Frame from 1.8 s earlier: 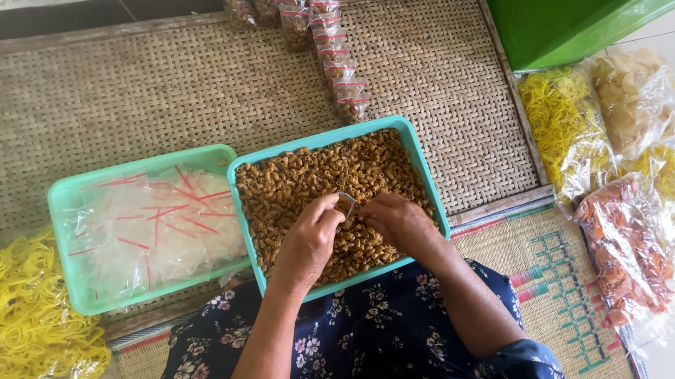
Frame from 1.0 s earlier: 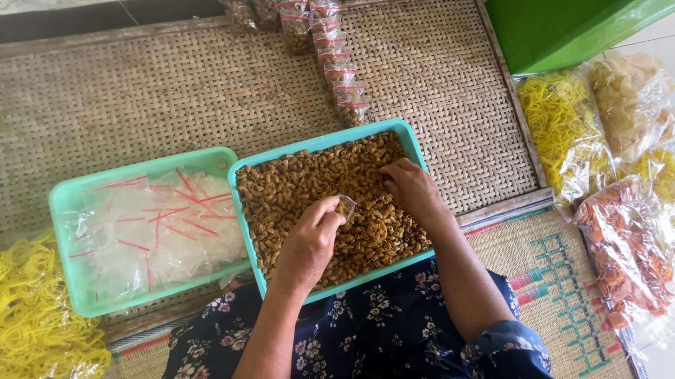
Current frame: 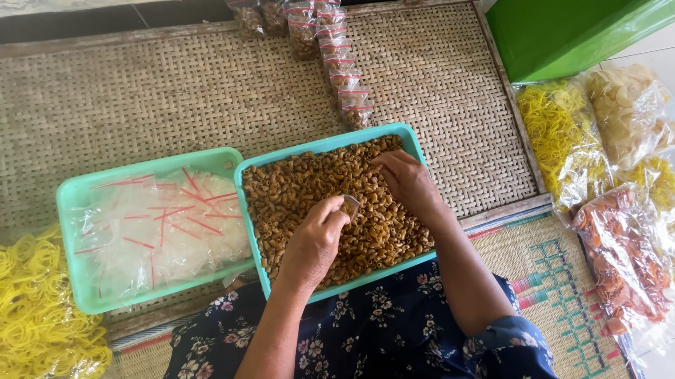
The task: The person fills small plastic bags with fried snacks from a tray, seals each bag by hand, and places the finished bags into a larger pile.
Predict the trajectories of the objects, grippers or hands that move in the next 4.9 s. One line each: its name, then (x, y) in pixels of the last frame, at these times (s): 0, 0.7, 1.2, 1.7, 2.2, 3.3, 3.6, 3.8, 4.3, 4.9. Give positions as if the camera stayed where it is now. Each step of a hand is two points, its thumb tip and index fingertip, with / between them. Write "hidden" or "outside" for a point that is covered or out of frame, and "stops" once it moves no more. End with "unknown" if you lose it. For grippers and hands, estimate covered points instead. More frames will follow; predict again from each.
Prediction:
right hand: (384, 172)/(374, 164) (369, 196)/(362, 191) (390, 205)/(386, 190) (387, 201)/(376, 194) (399, 144)/(388, 143) (375, 178)/(369, 177) (395, 182)/(391, 179) (415, 208)/(412, 201) (383, 200)/(378, 195) (406, 180)/(401, 172)

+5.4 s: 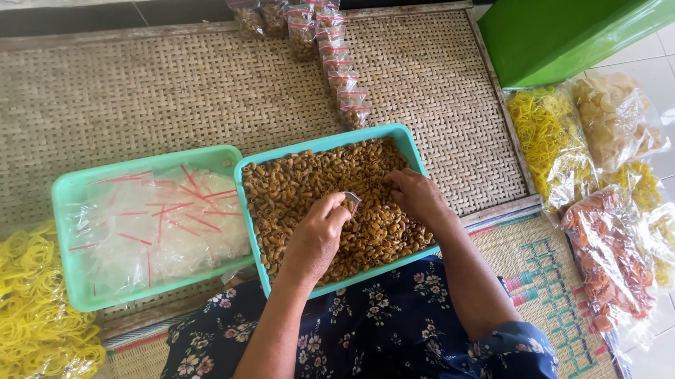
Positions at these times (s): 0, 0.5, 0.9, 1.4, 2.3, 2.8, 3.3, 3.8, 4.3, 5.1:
right hand: (394, 195)/(390, 184) (367, 190)/(358, 182) (377, 191)/(374, 183) (364, 199)/(358, 194) (372, 214)/(372, 207) (363, 202)/(353, 195) (396, 221)/(393, 207) (383, 214)/(376, 208) (383, 188)/(372, 180) (388, 192)/(384, 185)

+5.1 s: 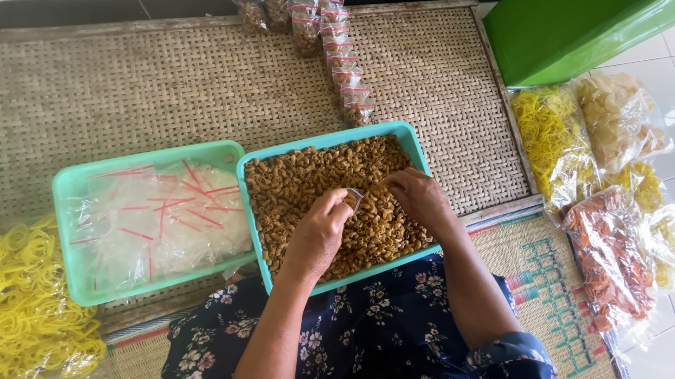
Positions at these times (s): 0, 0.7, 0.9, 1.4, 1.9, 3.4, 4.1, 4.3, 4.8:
right hand: (391, 190)/(387, 184) (375, 202)/(364, 190) (377, 205)/(371, 196) (365, 205)/(355, 194) (395, 225)/(390, 211) (392, 208)/(388, 202) (408, 194)/(402, 180) (410, 197)/(403, 178) (400, 201)/(396, 195)

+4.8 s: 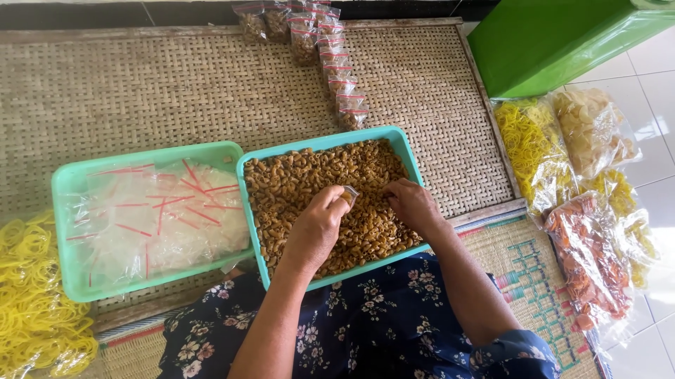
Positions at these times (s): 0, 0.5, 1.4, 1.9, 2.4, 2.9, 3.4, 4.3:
right hand: (391, 201)/(387, 195) (362, 192)/(355, 181) (365, 195)/(360, 189) (398, 224)/(396, 211) (381, 218)/(381, 211) (365, 185)/(363, 182) (359, 215)/(360, 206) (382, 218)/(385, 210)

